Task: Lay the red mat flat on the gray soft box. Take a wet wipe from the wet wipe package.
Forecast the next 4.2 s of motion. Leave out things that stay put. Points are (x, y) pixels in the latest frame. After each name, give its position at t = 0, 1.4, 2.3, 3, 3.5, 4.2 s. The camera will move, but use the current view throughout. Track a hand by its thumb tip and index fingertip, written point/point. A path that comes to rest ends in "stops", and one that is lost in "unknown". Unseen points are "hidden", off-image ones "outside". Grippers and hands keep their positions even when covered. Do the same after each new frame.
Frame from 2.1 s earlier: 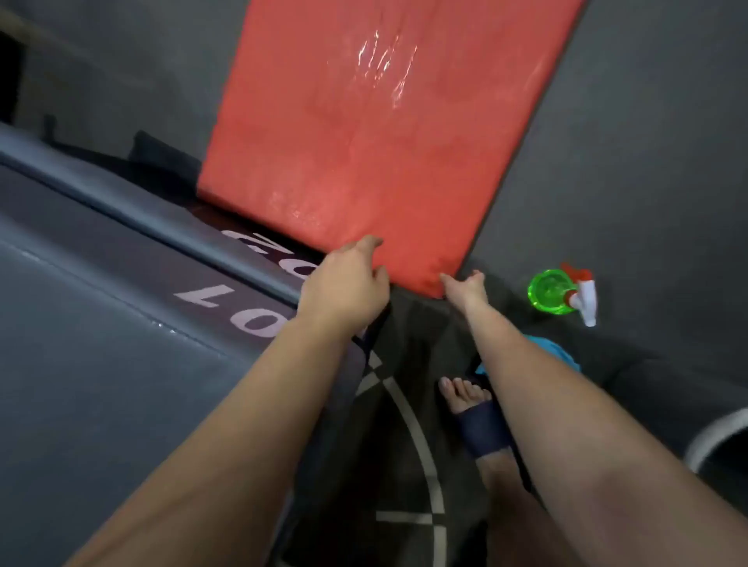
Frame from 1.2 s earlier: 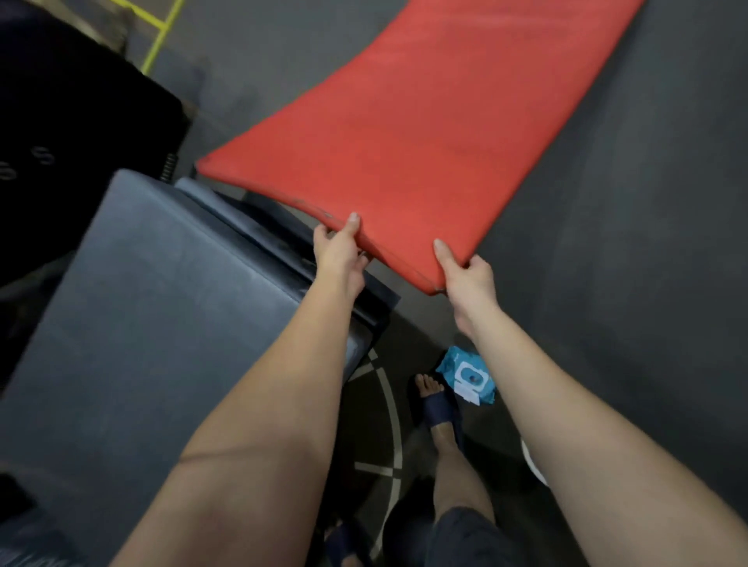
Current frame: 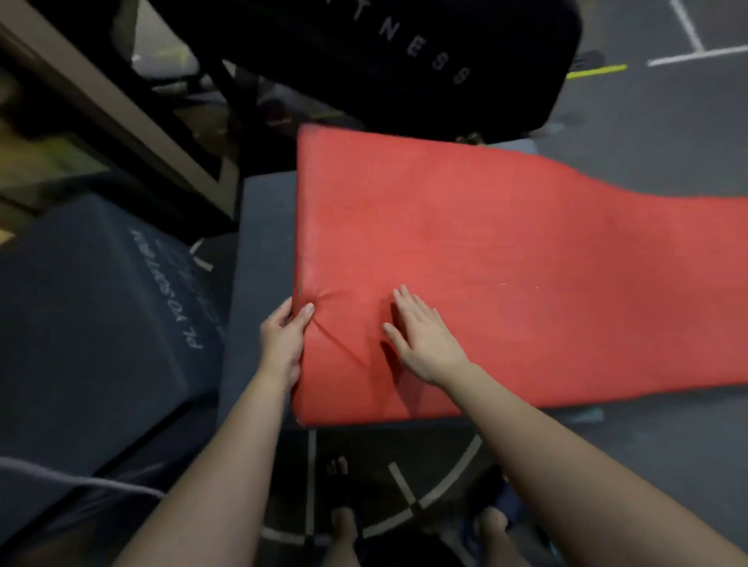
red mat: (526, 281) (512, 312) stops
blue wet wipe package: (560, 515) (560, 515) (552, 502) (552, 374) (373, 256) (291, 159)
left hand: (317, 309)/(311, 295) (368, 371)/(379, 357) (544, 486)/(551, 487) (567, 419)/(561, 401) (286, 340)/(305, 299) (35, 212)/(80, 173)
right hand: (387, 326)/(398, 290) (434, 403)/(429, 406) (557, 534)/(556, 529) (640, 494)/(624, 458) (346, 341)/(350, 315) (82, 195)/(113, 200)

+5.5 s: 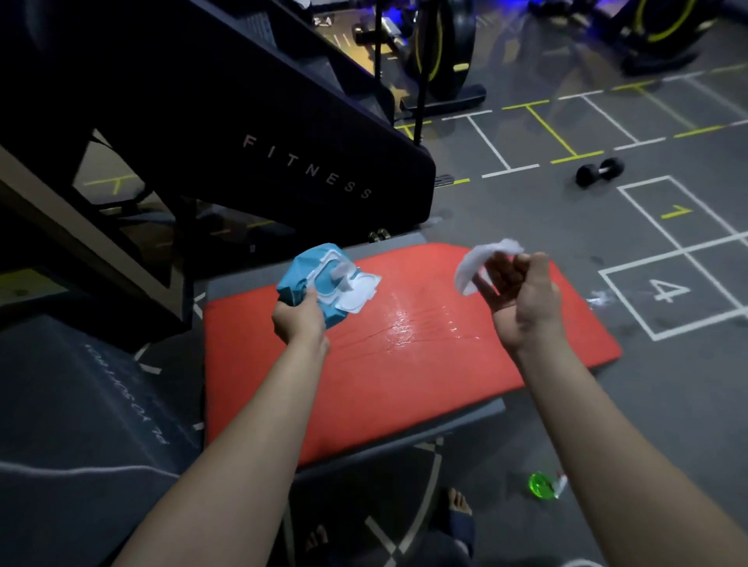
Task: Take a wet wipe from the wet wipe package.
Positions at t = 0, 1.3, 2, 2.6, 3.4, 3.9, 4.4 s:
blue wet wipe package: (324, 283) (504, 480) (504, 480) (504, 480) (504, 480) (504, 480) hidden
white wet wipe: (482, 261) (640, 479) (390, 306) (62, 306) (192, 315) (244, 361) (266, 355)
left hand: (315, 287)/(306, 289) (584, 442)/(587, 435) (378, 301)/(369, 304) outside (165, 310)/(169, 301) (234, 365)/(227, 365) (258, 356)/(255, 350)
right hand: (516, 255)/(515, 255) (649, 468)/(645, 467) (389, 262)/(387, 266) (130, 259)/(130, 240) (197, 289)/(209, 297) (234, 340)/(241, 351) (268, 351)/(269, 339)

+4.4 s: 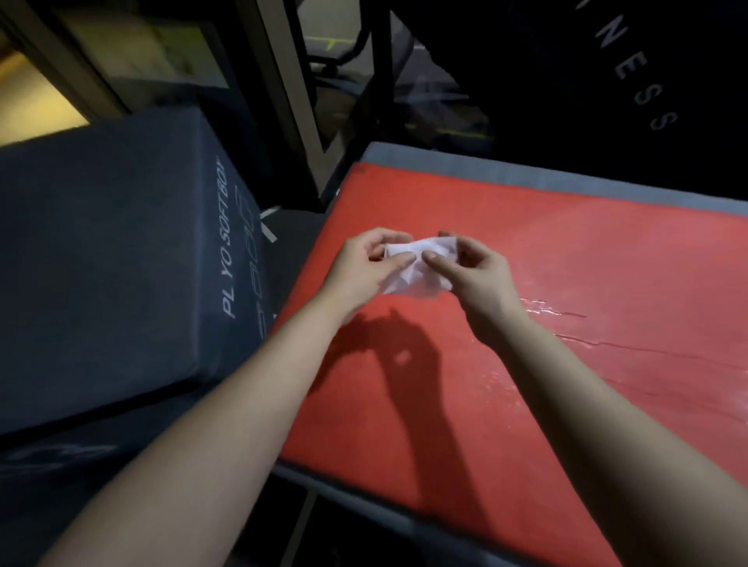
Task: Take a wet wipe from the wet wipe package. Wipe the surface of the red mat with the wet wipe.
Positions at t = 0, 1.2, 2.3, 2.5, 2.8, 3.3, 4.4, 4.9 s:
white wet wipe: (420, 264) (383, 252) (349, 170) (337, 195) (340, 184) (330, 204) (343, 223) (333, 242)
left hand: (407, 259)/(406, 246) (336, 279)/(316, 256) (335, 277)/(318, 251) (336, 277)/(319, 249) (334, 276)/(318, 250) (333, 277)/(317, 250) (332, 233)/(336, 209) (323, 242)/(335, 247)
right hand: (429, 258)/(439, 241) (393, 241)/(384, 241) (347, 183)/(354, 177) (339, 211)/(343, 215) (343, 198)/(349, 205) (342, 214)/(337, 213) (375, 280)/(376, 253) (376, 278)/(377, 250)

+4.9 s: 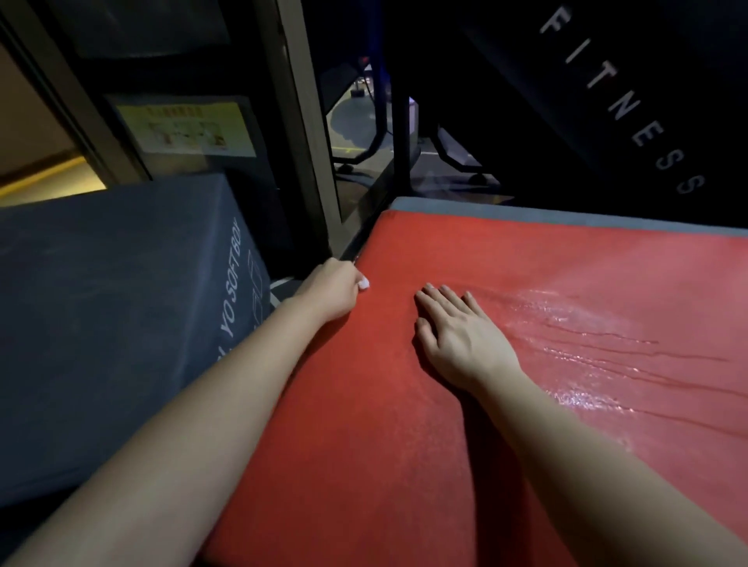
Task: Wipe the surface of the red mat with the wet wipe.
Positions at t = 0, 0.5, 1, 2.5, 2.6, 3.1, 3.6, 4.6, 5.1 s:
white wet wipe: (362, 283) (353, 309) (344, 320) (302, 379) (310, 374) (287, 411) (245, 472) (227, 557) (301, 412)
left hand: (351, 281)/(364, 289) (334, 311)/(358, 307) (331, 323)/(348, 319) (295, 384)/(307, 383) (299, 375)/(314, 376) (287, 409)/(296, 407) (231, 471)/(252, 469) (235, 558)/(230, 555) (293, 416)/(304, 416)
right hand: (422, 318)/(419, 287) (423, 318)/(419, 291) (408, 396)/(438, 344) (390, 482)/(411, 405) (390, 484)/(411, 407) (389, 483)/(410, 409) (393, 487)/(410, 415) (402, 497)/(412, 428) (401, 495)/(410, 427)

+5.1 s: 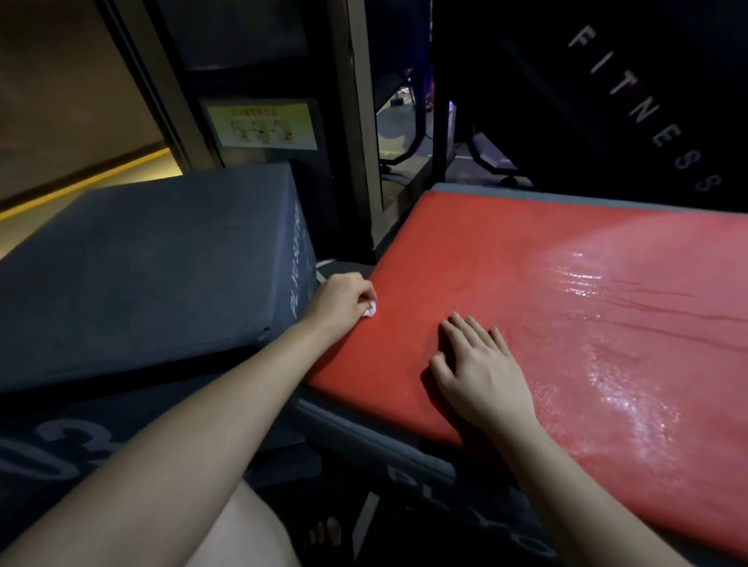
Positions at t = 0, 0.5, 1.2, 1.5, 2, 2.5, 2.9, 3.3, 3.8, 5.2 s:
white wet wipe: (369, 307) (366, 321) (398, 276) (398, 282) (412, 264) (417, 252) (428, 223) (435, 219) (441, 208) (460, 202)
left hand: (364, 310)/(371, 310) (358, 318)/(368, 320) (391, 271)/(400, 274) (393, 280)/(401, 279) (407, 262)/(416, 263) (409, 247)/(416, 252) (419, 222)/(427, 228) (429, 217)/(435, 221) (435, 207)/(440, 211) (453, 203)/(462, 204)
right hand: (440, 352)/(446, 318) (454, 331)/(451, 323) (497, 303)/(492, 278) (496, 302)/(492, 277) (492, 301)/(493, 273) (502, 276)/(495, 250) stops

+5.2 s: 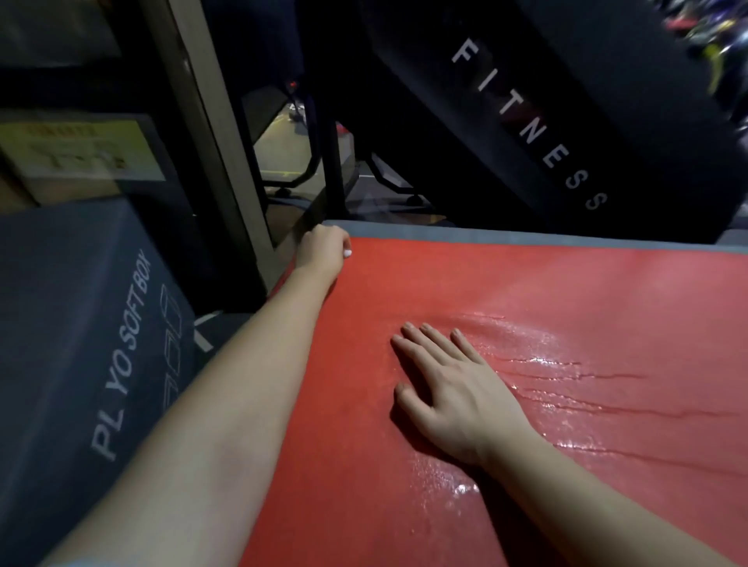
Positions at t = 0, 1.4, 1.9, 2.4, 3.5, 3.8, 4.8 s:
white wet wipe: (347, 251) (309, 334) (296, 360) (285, 372) (222, 495) outside outside
left hand: (338, 255)/(350, 254) (305, 331)/(311, 335) (282, 358)/(298, 362) (267, 377)/(289, 379) (202, 496)/(225, 499) outside outside
right hand: (401, 383)/(394, 329) (401, 386)/(397, 334) (401, 387)/(397, 337) (408, 513)/(413, 433) (414, 513)/(412, 441) (415, 512)/(410, 440) (422, 523)/(416, 447)

